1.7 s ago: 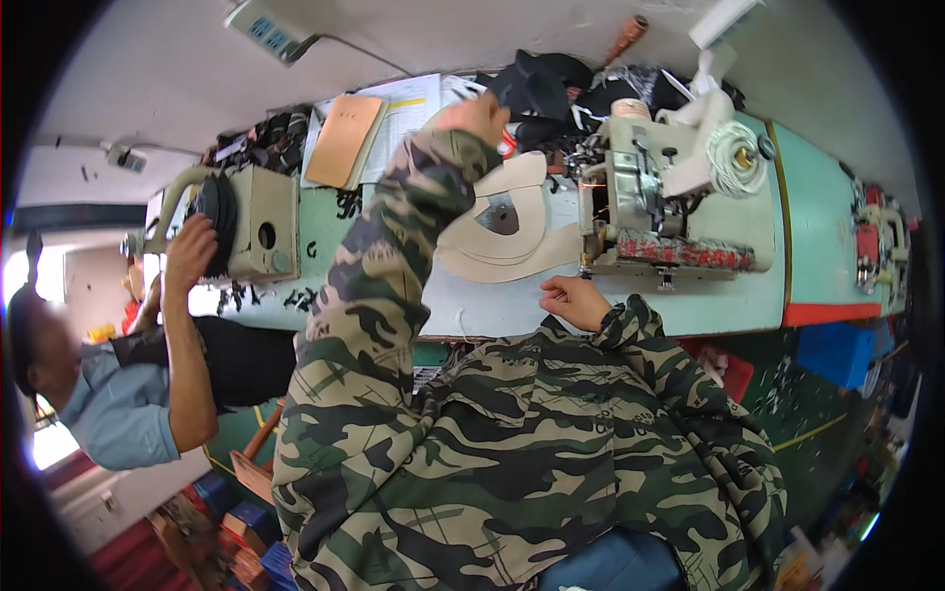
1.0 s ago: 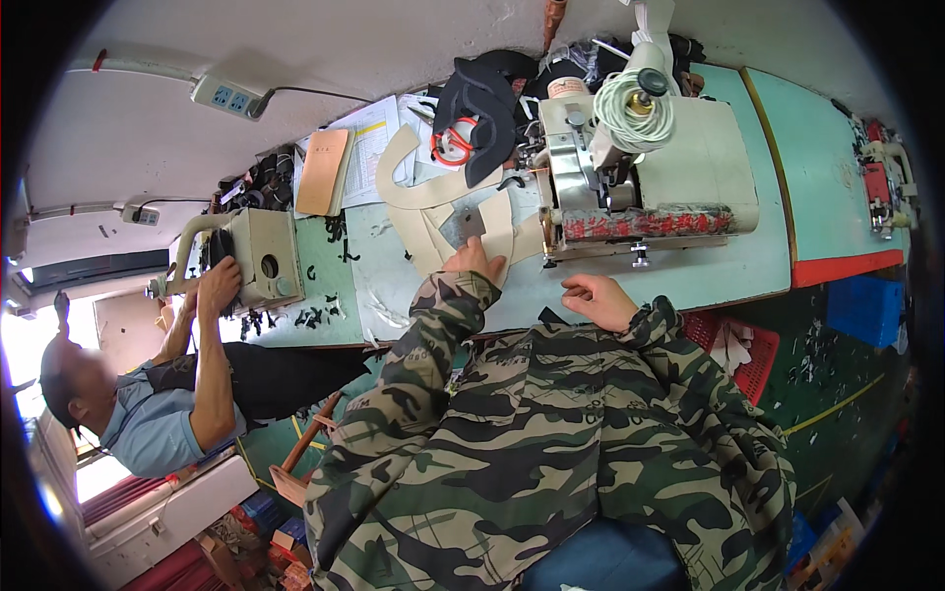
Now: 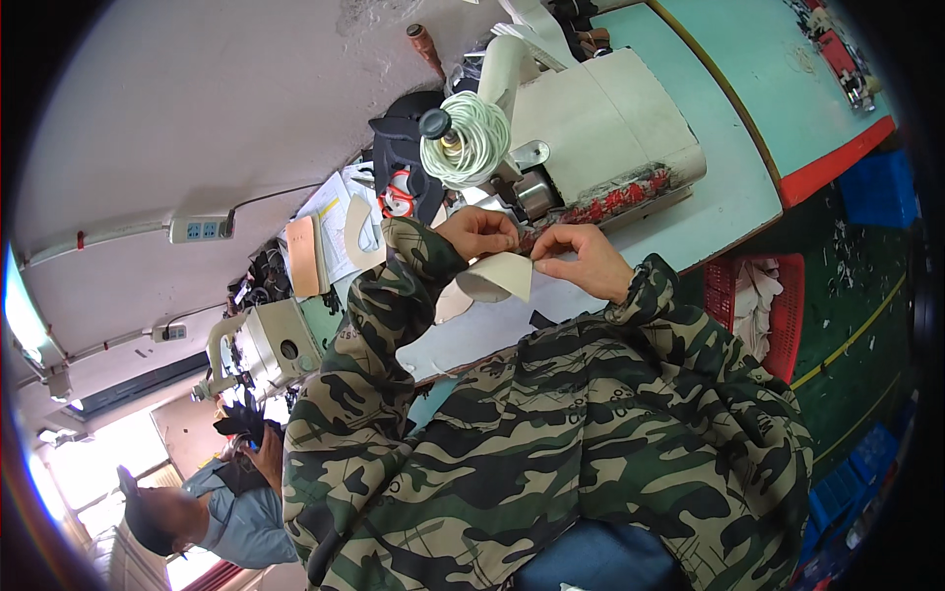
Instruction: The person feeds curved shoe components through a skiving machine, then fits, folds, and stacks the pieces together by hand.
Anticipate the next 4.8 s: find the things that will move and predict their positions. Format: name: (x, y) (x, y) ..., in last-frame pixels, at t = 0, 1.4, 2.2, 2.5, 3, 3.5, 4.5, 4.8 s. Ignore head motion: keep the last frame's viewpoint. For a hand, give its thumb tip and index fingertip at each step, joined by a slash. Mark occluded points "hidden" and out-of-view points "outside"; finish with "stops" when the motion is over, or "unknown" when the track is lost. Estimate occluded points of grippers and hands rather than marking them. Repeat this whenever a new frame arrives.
curved beige shoe piece: (495, 278) (469, 246) (468, 244) (537, 211) (553, 179) (620, 232) (657, 263) (660, 253)
right hand: (541, 267)/(538, 253) (525, 256)/(521, 247) (521, 263)/(518, 253) (552, 265)/(548, 258) (562, 266)/(558, 241) (626, 203)/(609, 196) (670, 242)/(652, 235) (662, 254)/(653, 247)

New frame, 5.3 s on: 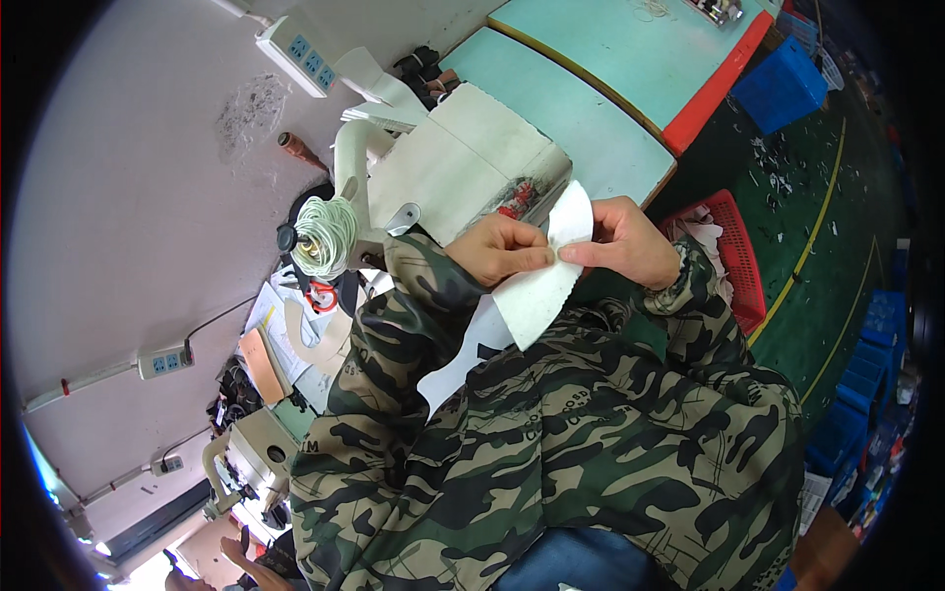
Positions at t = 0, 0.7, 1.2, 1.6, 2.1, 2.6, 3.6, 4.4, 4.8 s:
curved beige shoe piece: (558, 266) (547, 126) stops
curved beige shoe piece: hidden (393, 328) (411, 330) (418, 308) (412, 304) (410, 306) (450, 239) (528, 243) (528, 256)
left hand: (550, 246)/(546, 270) (403, 331)/(395, 338) (393, 321)/(401, 314) (420, 296)/(420, 306) (409, 285)/(411, 289) (409, 287)/(409, 289) (421, 253)/(415, 251) (480, 269)/(494, 265) (482, 239)/(507, 265)
right hand: (567, 248)/(558, 238) (613, 162)/(609, 166) (476, 301)/(458, 273) (461, 294)/(448, 284) (454, 307)/(445, 297) (455, 311)/(447, 298) (487, 296)/(479, 292) (521, 214)/(510, 202) (527, 233)/(512, 223)

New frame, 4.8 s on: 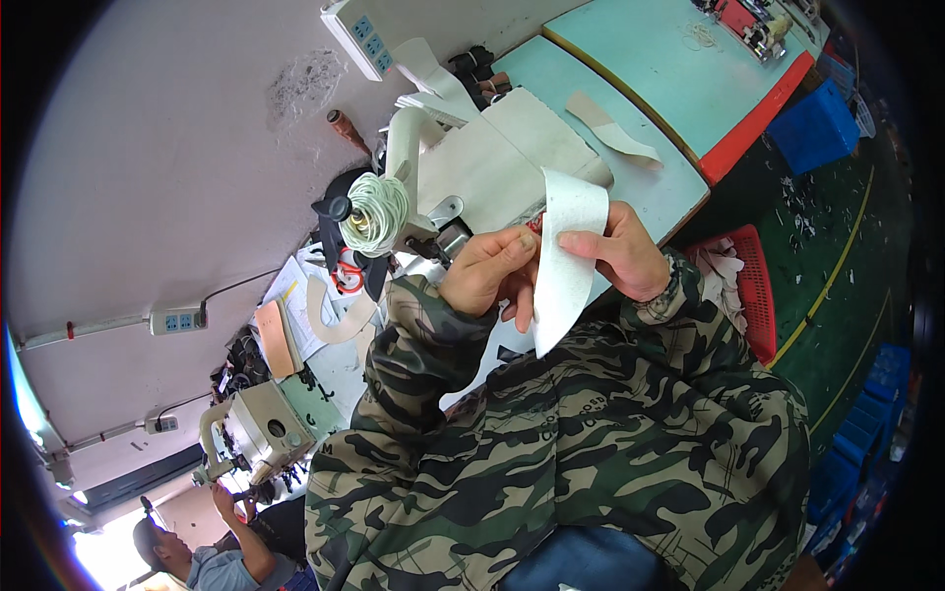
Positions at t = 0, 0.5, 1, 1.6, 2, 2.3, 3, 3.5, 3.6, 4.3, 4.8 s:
curved beige shoe piece: (565, 259) (581, 227) (649, 207) (631, 255) (643, 228) (612, 196) (627, 99) (626, 162) (638, 159) (614, 80) (657, 142)
curved beige shoe piece: (397, 358) (397, 358) (397, 358) (397, 358) (397, 358) (397, 358) (397, 358) (397, 358) (397, 358) (397, 358) (364, 377)
left hand: (524, 236)/(544, 265) (552, 207)/(559, 226) (596, 264)/(613, 220) (612, 255)/(610, 262) (614, 273)/(603, 277) (549, 187)/(549, 179) (555, 55)/(548, 36) (482, 340)/(477, 328) (457, 372)/(454, 365) (430, 363)/(426, 359) (430, 344)/(422, 343)
right hand: (567, 236)/(552, 225) (577, 283)/(569, 274) (661, 226)/(640, 217) (647, 261)/(635, 244) (638, 236)/(625, 221) (664, 176)/(655, 157) (681, 100)/(671, 93) (645, 186)/(650, 185) (652, 172)/(662, 163) (680, 68)/(657, 59) (648, 216)/(644, 213)

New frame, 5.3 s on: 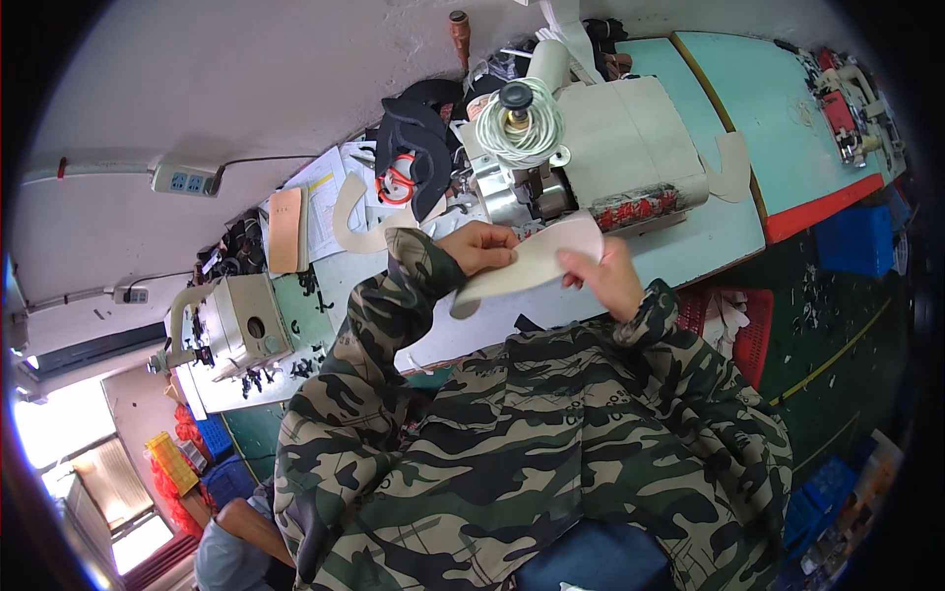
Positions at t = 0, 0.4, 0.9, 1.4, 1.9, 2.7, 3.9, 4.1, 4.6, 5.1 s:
curved beige shoe piece: (524, 263) (542, 235) (532, 230) (532, 229) (546, 218) (635, 193) (667, 239) (712, 209) (734, 152) (737, 192)
curved beige shoe piece: (350, 233) (350, 233) (350, 233) (350, 233) (350, 233) (350, 233) (350, 233) (350, 233) (346, 231) (407, 244)
left hand: (512, 261)/(517, 266) (507, 226)/(502, 237) (501, 215)/(500, 220) (498, 212)/(496, 211) (495, 210)/(492, 205) (517, 212)/(510, 229) (610, 285)/(602, 278) (598, 271)/(603, 254) (388, 231)/(378, 218) (398, 267)/(392, 265)
right hand: (562, 259)/(556, 259) (589, 233)/(588, 234) (575, 243)/(574, 239) (576, 245)/(575, 241) (607, 231)/(607, 221) (636, 282)/(642, 249) (644, 262)/(633, 249) (687, 229)/(678, 215) (739, 175)/(737, 168) (699, 223)/(693, 230)

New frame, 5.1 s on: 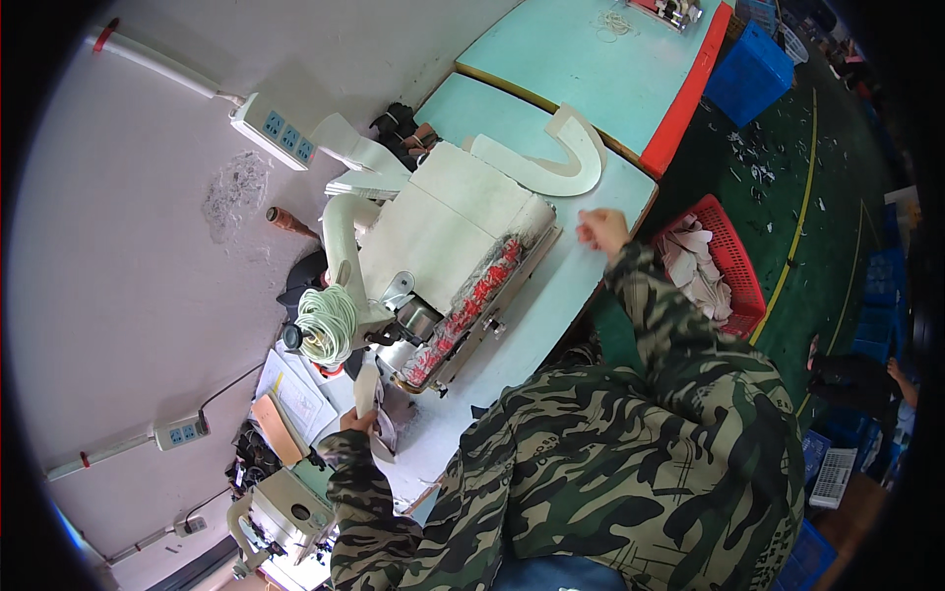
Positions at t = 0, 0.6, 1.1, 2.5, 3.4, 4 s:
curved beige shoe piece: (366, 393) (434, 362) (417, 354) (430, 292) (506, 344) (506, 373)
left hand: (372, 413)/(368, 412) (421, 366)/(425, 373) (405, 340)/(409, 347) (405, 331)/(407, 340) (497, 362)/(507, 361) (499, 358)/(499, 372)
right hand: (576, 217)/(576, 226) (465, 319)/(465, 317) (456, 324)/(456, 318) (472, 320)/(467, 309) (513, 348)/(508, 343) (513, 355)/(506, 343)

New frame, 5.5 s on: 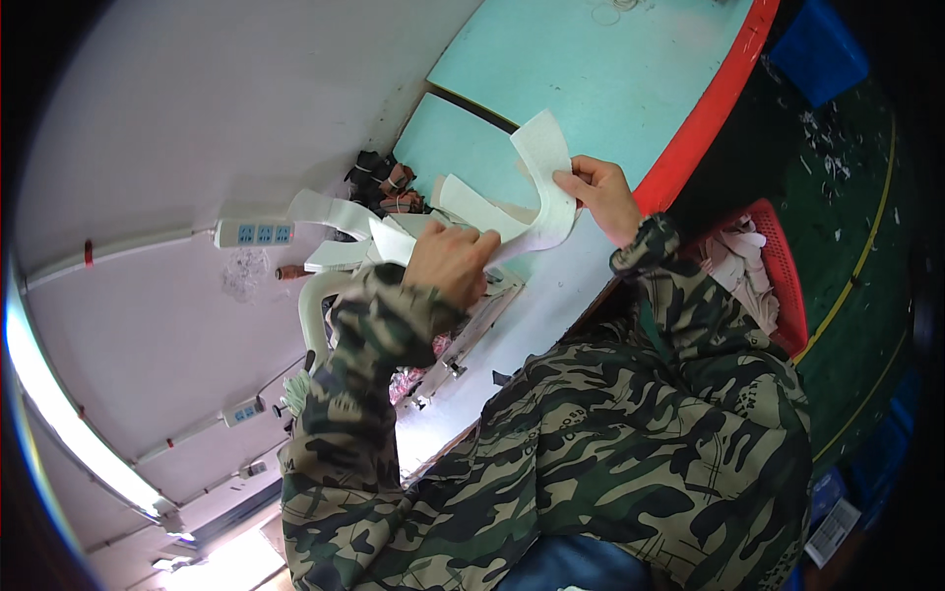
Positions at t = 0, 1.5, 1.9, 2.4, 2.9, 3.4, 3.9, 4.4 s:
curved beige shoe piece: (552, 214) (600, 319) (495, 395) (504, 397) (529, 406) (528, 402) (534, 400) (511, 433)
left hand: (477, 280)/(485, 248) (558, 350)/(545, 315) (493, 410)/(501, 384) (476, 379)/(484, 362) (425, 327)/(415, 317) (366, 374)/(354, 377) (366, 377)/(358, 381) (360, 381)/(359, 378)
right hand: (555, 177)/(549, 178) (608, 334)/(590, 304) (478, 392)/(466, 360) (488, 384)/(487, 373) (510, 382)/(513, 374) (508, 383)/(510, 375) (514, 380)/(517, 372) (501, 426)/(486, 397)

